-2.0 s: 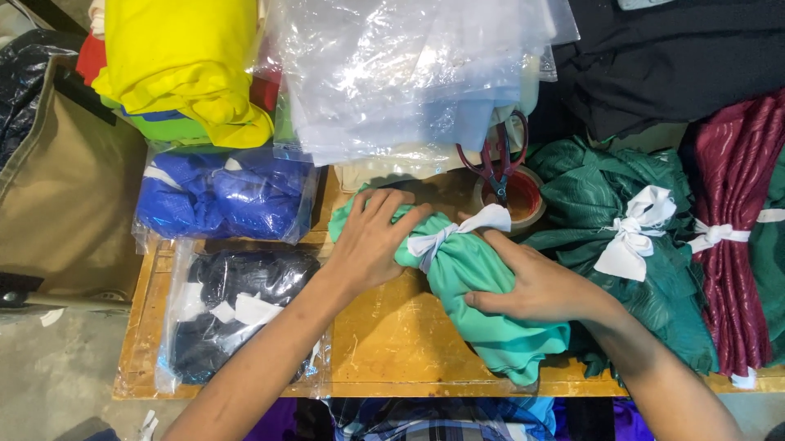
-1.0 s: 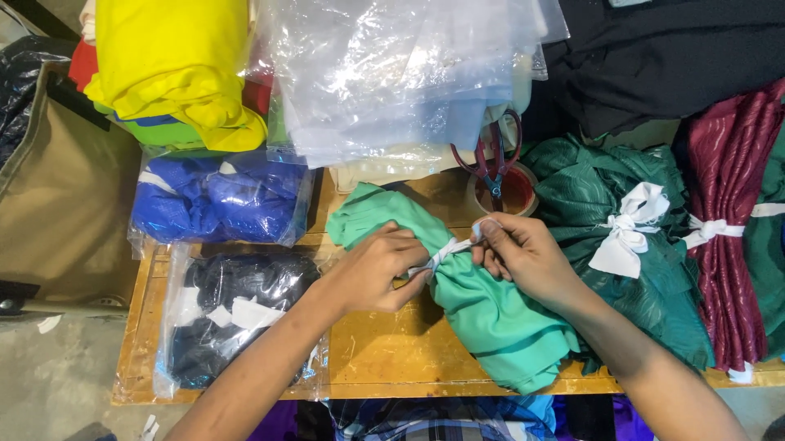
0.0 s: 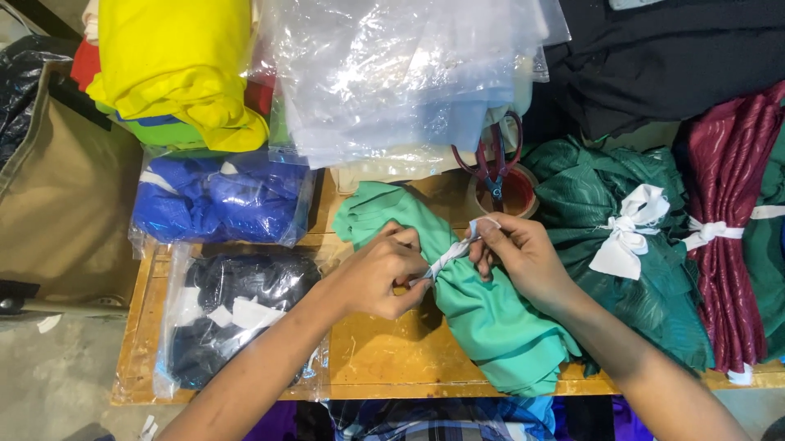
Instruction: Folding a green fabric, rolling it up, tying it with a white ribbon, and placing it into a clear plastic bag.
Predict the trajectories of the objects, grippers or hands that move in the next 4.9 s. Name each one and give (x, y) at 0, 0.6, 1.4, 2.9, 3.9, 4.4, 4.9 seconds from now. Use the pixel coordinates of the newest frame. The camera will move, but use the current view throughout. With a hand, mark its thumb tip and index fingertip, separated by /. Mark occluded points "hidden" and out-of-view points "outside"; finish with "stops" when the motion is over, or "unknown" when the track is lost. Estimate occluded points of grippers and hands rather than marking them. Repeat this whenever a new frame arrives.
clear plastic bag: hidden hidden hidden hidden hidden (377, 81) (386, 112)
left hand: (426, 283)/(401, 290) (429, 283)/(401, 289) (429, 282)/(399, 289) (424, 282)/(432, 262) (412, 266)/(434, 250) (303, 106)/(327, 31) (389, 188)/(402, 191)
right hand: (479, 224)/(464, 236) (471, 247)/(466, 204) (487, 245)/(468, 211) (512, 271)/(507, 290) (491, 260)/(465, 273) (471, 259)/(460, 273) (478, 247)/(464, 239)

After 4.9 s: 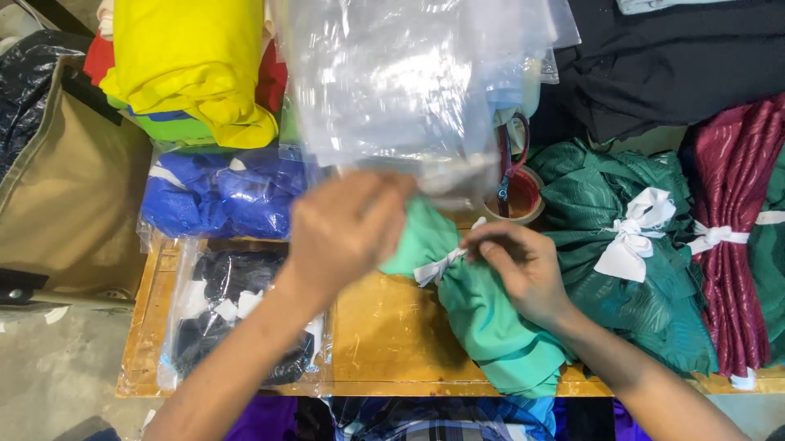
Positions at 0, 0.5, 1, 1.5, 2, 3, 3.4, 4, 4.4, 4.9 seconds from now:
mint green fabric bundle tied with white ribbon: (464, 284) (461, 280) (461, 280) (461, 280) (461, 280) (461, 280) (461, 280) (466, 280) (475, 267) (493, 250)
clear plastic bag: (395, 110) (350, 246) (415, 285) (432, 263) (438, 276) (353, 285) (354, 295) (354, 302) stops
left hand: (396, 185)/(409, 189) (502, 343)/(504, 311) (402, 241)/(406, 203) (306, 229)/(323, 213) (290, 247)/(304, 248) (270, 259)/(224, 214) (444, 286)/(447, 227) (427, 244)/(443, 220) (418, 237)/(427, 243) (411, 237)/(411, 250)
right hand: (482, 246)/(468, 239) (477, 274)/(450, 247) (506, 241)/(475, 229) (532, 216)/(511, 199) (534, 219)/(523, 204) (495, 243)/(487, 199) (494, 245)/(474, 199) (453, 317)/(453, 224) (486, 284)/(478, 214) (513, 261)/(503, 191)

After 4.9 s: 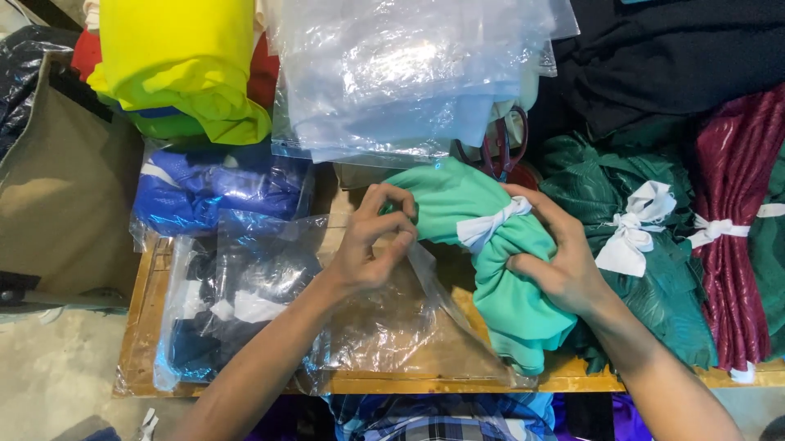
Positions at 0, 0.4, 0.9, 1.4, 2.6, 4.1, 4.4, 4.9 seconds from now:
mint green fabric bundle tied with white ribbon: (494, 245) (506, 243) (492, 239) (486, 254) (574, 222) (484, 271) (475, 270) (468, 272)
clear plastic bag: (350, 300) (355, 300) (361, 303) (361, 303) (356, 292) (337, 252) (326, 262) (323, 256)
left hand: (410, 232)/(410, 246) (415, 248)/(434, 197) (428, 258)/(435, 181) (456, 264)/(455, 184) (390, 278)/(408, 283) (436, 270)/(450, 214) (444, 275)/(472, 241) (458, 284)/(467, 230)
right hand: (514, 256)/(504, 185) (545, 262)/(517, 187) (505, 257)/(510, 154) (514, 268)/(506, 164) (598, 228)/(619, 144) (462, 298)/(477, 219) (453, 294)/(470, 222) (451, 299)/(469, 207)

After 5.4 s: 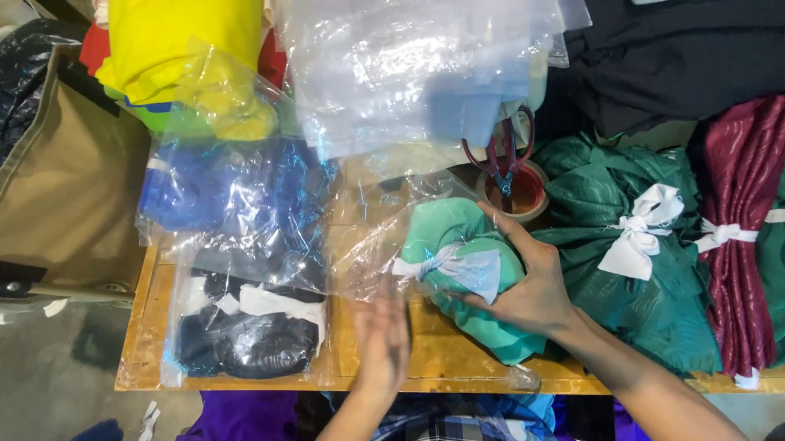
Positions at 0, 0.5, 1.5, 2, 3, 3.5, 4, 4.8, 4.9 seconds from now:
mint green fabric bundle tied with white ribbon: (466, 269) (457, 272) (453, 271) (452, 271) (431, 270) (427, 264) (431, 268) (408, 240) (410, 245)
clear plastic bag: (325, 206) (363, 227) (382, 230) (392, 236) (402, 245) (406, 248) (410, 253) (449, 260) (451, 264)
left hand: (387, 305)/(387, 324) (436, 292)/(418, 266) (436, 290)/(434, 261) (450, 297)/(451, 270) (452, 303)/(449, 277) (458, 313)/(463, 290) (452, 315)/(468, 311) (486, 320)/(503, 300) (488, 326)/(509, 311)
right hand: (452, 298)/(483, 203) (447, 307)/(471, 217) (455, 298)/(447, 241) (453, 287)/(444, 247) (442, 275)/(438, 228) (433, 262)/(420, 222) (452, 312)/(429, 237) (417, 295)/(406, 241) (426, 295)/(411, 238)

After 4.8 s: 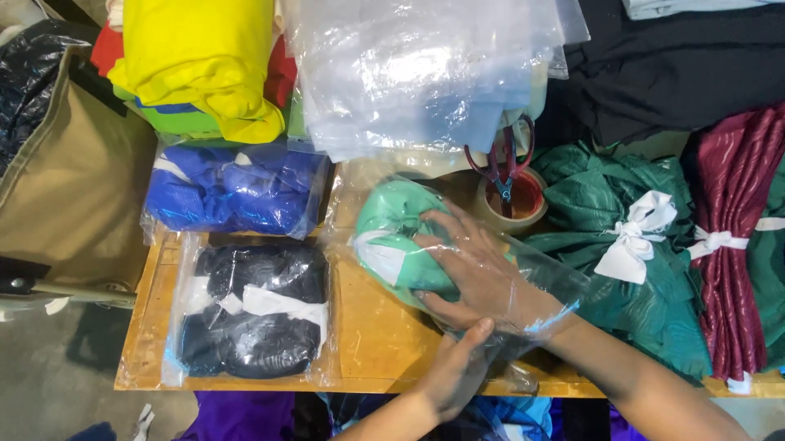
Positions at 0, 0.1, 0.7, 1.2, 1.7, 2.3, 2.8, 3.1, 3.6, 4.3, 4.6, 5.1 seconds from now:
mint green fabric bundle tied with white ribbon: (415, 243) (416, 247) (422, 255) (444, 271) (451, 275) (444, 280) (443, 286) (441, 288) (434, 278) (418, 241) (416, 238) (422, 249)
clear plastic bag: (454, 263) (455, 267) (454, 265) (456, 273) (456, 276) (455, 280) (459, 284) (457, 285) (451, 286) (438, 263) stops
left hand: (489, 322)/(505, 304) (491, 328)/(511, 315) (482, 391)/(498, 385) (432, 261)/(452, 220) (429, 267)/(454, 227) (428, 272)/(453, 233) (424, 271)/(455, 232) (425, 273)/(459, 237) (460, 307)/(482, 263) (470, 297)/(486, 277) (461, 293)/(488, 281) (415, 237)/(433, 189)
right hand: (422, 296)/(412, 243) (431, 296)/(418, 241) (445, 255)/(433, 224) (443, 268)/(429, 224) (427, 279)/(430, 245) (453, 274)/(473, 281) (466, 320)/(448, 280) (467, 327)/(447, 292) (457, 306)/(459, 289) (451, 283)/(439, 257) (451, 277)/(436, 249) (454, 272)/(427, 238)

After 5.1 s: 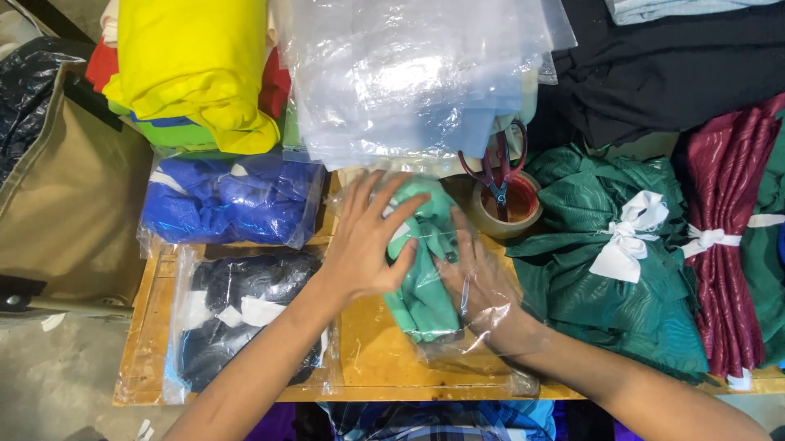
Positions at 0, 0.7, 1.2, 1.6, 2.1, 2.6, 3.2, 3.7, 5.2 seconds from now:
mint green fabric bundle tied with white ribbon: (421, 255) (432, 262) (434, 264) (436, 256) (430, 240) (424, 235) (416, 235) (410, 234) (427, 246)
clear plastic bag: (435, 269) (442, 275) (441, 277) (444, 276) (445, 275) (445, 273) (443, 270) (442, 269) (462, 277)
left hand: (414, 243)/(430, 194) (424, 252)/(437, 201) (421, 251)/(434, 201) (426, 260)/(445, 207) (447, 280)/(450, 208) (468, 329)/(493, 267) (476, 339)/(490, 313) (478, 350)/(490, 323) (370, 202)/(381, 201)
right hand: (453, 276)/(425, 243) (455, 289)/(466, 297) (447, 306)/(438, 274) (440, 302)/(440, 282) (437, 276)/(436, 249) (429, 275)/(426, 247) (457, 283)/(460, 259) (425, 284)/(434, 257) (421, 308)/(434, 267)

